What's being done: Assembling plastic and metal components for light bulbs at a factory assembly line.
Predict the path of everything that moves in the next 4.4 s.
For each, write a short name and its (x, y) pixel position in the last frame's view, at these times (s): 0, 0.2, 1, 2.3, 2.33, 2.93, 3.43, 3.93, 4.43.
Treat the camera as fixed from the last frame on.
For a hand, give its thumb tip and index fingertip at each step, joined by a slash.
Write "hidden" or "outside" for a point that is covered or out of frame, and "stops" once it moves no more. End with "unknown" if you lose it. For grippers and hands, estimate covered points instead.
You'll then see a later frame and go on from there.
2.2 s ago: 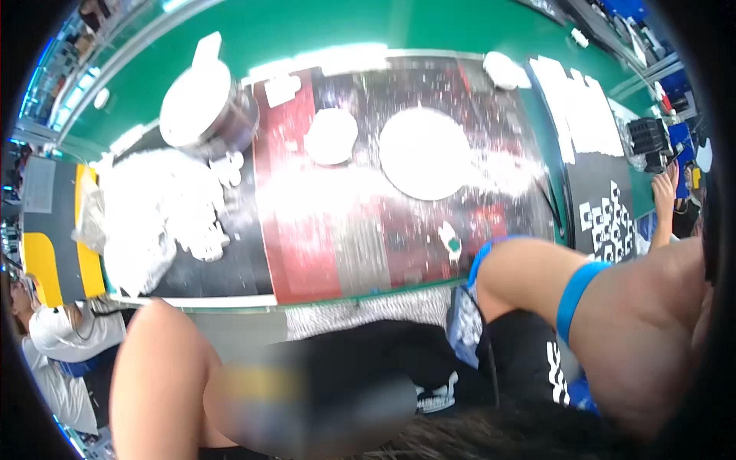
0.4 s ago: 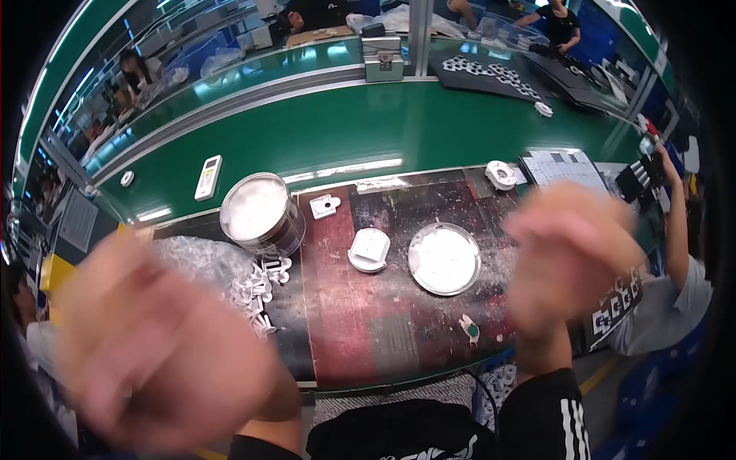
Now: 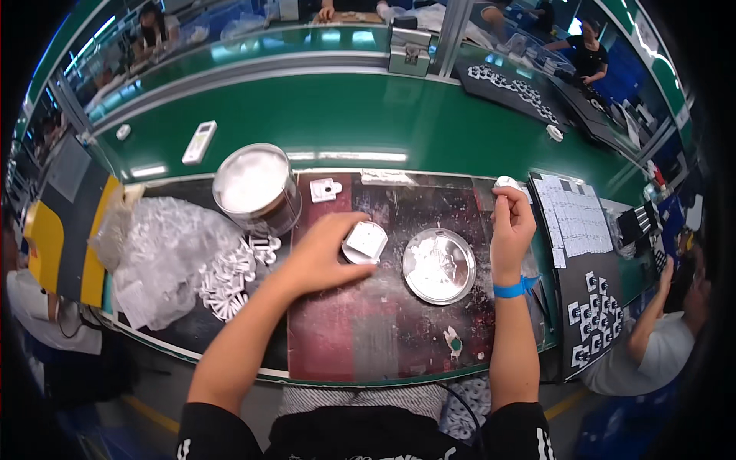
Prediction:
white round plastic housing: (363, 244) (364, 247) (386, 288) (378, 268) (376, 267) (365, 261) (366, 258) (376, 246) (383, 242)
square metal plate: (367, 240) (367, 242) (399, 294) (384, 273) (383, 272) (363, 260) (368, 254) (386, 239) (394, 236)
left hand: (371, 274)/(365, 220) (371, 273)/(363, 221) (404, 319)/(385, 251) (386, 274)/(378, 239) (383, 271)/(376, 237) (363, 258)/(364, 231) (366, 249)/(366, 232) (380, 244)/(370, 224) (384, 237)/(374, 221)
right hand: (498, 200)/(493, 196) (482, 208)/(477, 203) (399, 312)/(400, 285) (423, 280)/(430, 250) (437, 270)/(439, 245) (516, 272)/(517, 269) (445, 325)/(446, 308) (264, 307)/(255, 303) (257, 303)/(249, 297)

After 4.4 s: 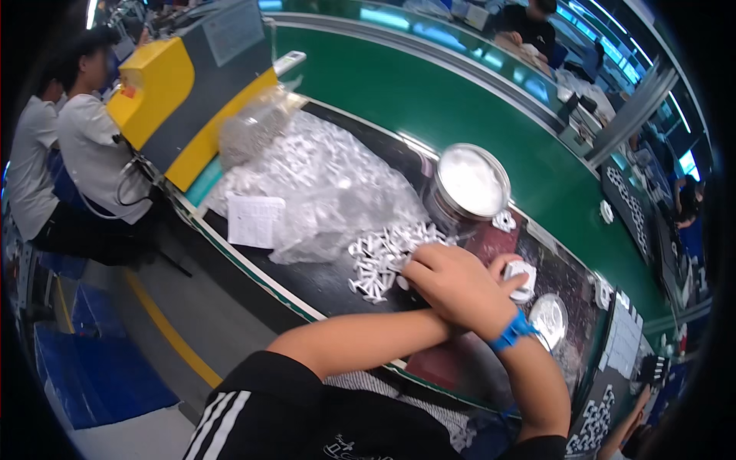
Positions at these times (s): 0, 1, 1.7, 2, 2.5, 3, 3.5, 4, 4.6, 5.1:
white round plastic housing: (519, 281) (509, 287) (512, 288) (513, 286) (513, 287) (528, 318) (532, 338) (522, 295) (524, 301) (529, 329)
square metal plate: (521, 278) (510, 284) (513, 286) (514, 285) (514, 286) (527, 321) (532, 340) (522, 297) (524, 302) (529, 328)
white plastic flat-headed pin: hidden (562, 311) (534, 316) (535, 315) (534, 317) (563, 307) (562, 314) (543, 315) (533, 319) (568, 315)
left hand: (522, 278)/(517, 259) (515, 283)/(512, 265) (517, 283)/(516, 268) (518, 283)/(517, 268) (518, 284)/(517, 269) (534, 324)/(539, 299) (541, 339)/(542, 319) (531, 293)/(527, 273) (533, 299)/(529, 280) (537, 327)/(535, 308)
right hand: (424, 286)/(420, 277) (567, 317)/(571, 313) (540, 322)/(545, 316) (541, 323)/(544, 318) (539, 325)/(543, 320) (565, 315)/(572, 295) (560, 322)/(565, 304) (548, 323)/(554, 319) (540, 330)/(544, 324) (566, 321)/(573, 308)

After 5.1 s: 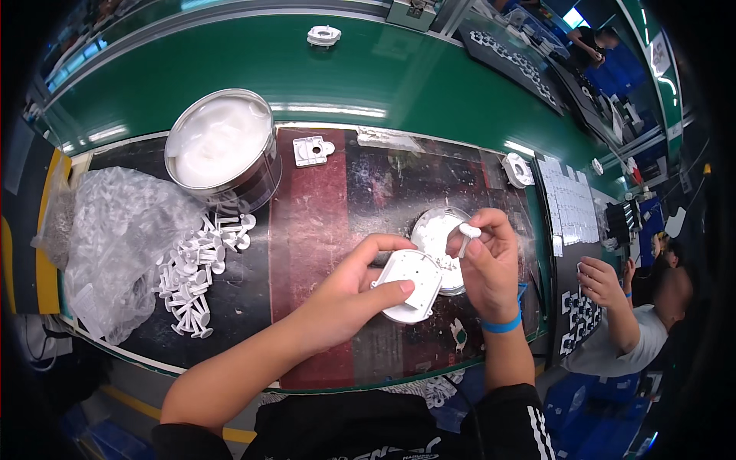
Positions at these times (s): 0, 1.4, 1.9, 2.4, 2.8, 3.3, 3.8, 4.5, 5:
white round plastic housing: (408, 285) (416, 298) (418, 299) (417, 299) (417, 299) (418, 301) (411, 287) (397, 192) (383, 86)
square metal plate: (408, 284) (422, 293) (424, 295) (424, 295) (423, 294) (425, 295) (414, 290) (392, 187) hidden
white plastic flat-headed pin: (467, 237) (446, 246) (450, 248) (448, 245) (449, 245) (450, 248) (433, 260) (398, 162) (364, 106)
left hand: (414, 283)/(410, 248) (423, 290)/(420, 261) (424, 290)/(422, 264) (424, 291)/(422, 264) (422, 291)/(420, 264) (423, 291)/(422, 264) (419, 290)/(415, 250) (395, 187)/(376, 160) (390, 83)/(369, 78)
right hand: (468, 248)/(472, 223) (450, 252)/(454, 233) (447, 258)/(460, 237) (449, 253)/(460, 235) (450, 254)/(460, 236) (448, 259)/(460, 238) (449, 266)/(442, 257) (479, 218)/(479, 198) (465, 207)/(462, 193)

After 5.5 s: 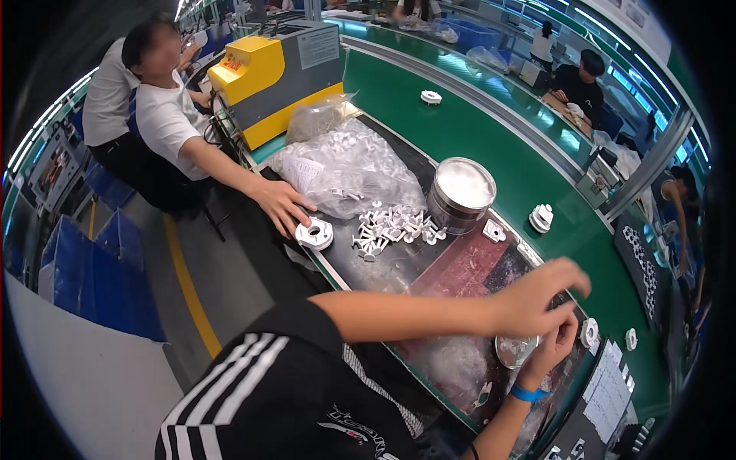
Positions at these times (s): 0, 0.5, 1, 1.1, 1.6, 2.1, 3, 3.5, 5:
white round plastic housing: (430, 98) (430, 98) (430, 98) (430, 98) (409, 62) (452, 238) (519, 264) (509, 299) (512, 288)
white round plastic housing: (631, 339) (631, 339) (631, 339) (631, 339) (631, 339) (621, 302) (572, 301) stops
left hand: (561, 305)/(574, 284) (322, 246)/(320, 233) (394, 106)/(394, 92) (395, 98)/(395, 84) (392, 71)/(390, 66) (372, 263)/(382, 219) (511, 288)/(519, 255) (497, 320)/(527, 280) (502, 262)/(518, 265)
right hand: (556, 318)/(559, 308) (549, 315)/(549, 307) (572, 340)/(573, 333) (576, 346)/(578, 339) (577, 339)/(577, 338) (609, 320)/(617, 316) (564, 312)/(582, 299) (526, 313)/(539, 292) (550, 455)/(559, 456)

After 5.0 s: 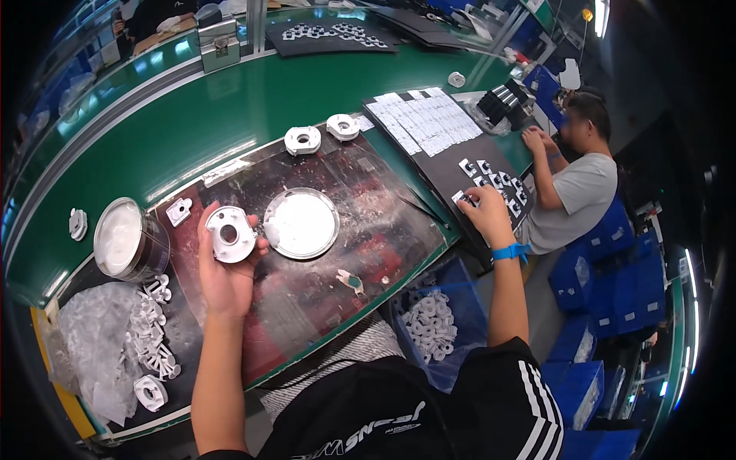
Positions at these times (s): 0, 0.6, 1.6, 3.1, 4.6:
white round plastic housing: (230, 235) (227, 232) (210, 234) (229, 235) (222, 219)
square metal plate with black ring: (463, 200) (234, 241) (219, 208) (212, 232) (191, 234)
left hand: (203, 229)/(218, 204) (254, 239)/(220, 209) (233, 236)/(206, 218) (236, 232)/(224, 214) (228, 217)/(211, 204)
right hand: (463, 204)/(470, 193) (277, 245)/(258, 212) (256, 235)/(251, 177) (255, 241)/(240, 215) (172, 295)/(167, 290)

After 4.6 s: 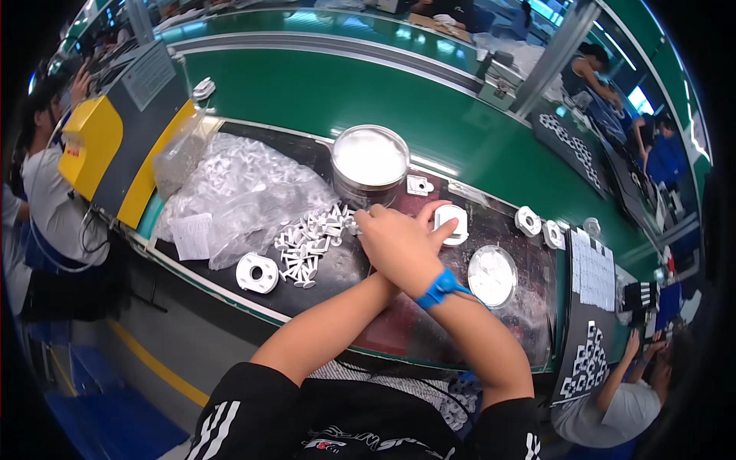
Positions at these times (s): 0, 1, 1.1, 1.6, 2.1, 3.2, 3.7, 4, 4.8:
white round plastic housing: (451, 224) (439, 222) (442, 224) (444, 224) (447, 225) (472, 270) stops
square metal plate with black ring: (452, 222) (440, 220) (443, 221) (444, 222) (448, 223) (475, 272) stops
white plastic flat-headed pin: hidden (475, 294) (487, 283) (474, 273) (500, 242) (493, 243) (493, 241) (494, 241) (493, 249)
left hand: (457, 227)/(446, 205) (444, 218)/(438, 203) (446, 219)/(440, 203) (448, 219)/(442, 204) (453, 223)/(447, 206) (481, 271)/(475, 247) stops
right hand: (367, 236)/(366, 229) (484, 304)/(488, 301) (494, 288)/(497, 285) (483, 278)/(487, 273) (503, 254)/(508, 232) (493, 248)/(499, 239) (492, 247)/(499, 238) (493, 246)/(499, 237) (495, 258)/(498, 247)

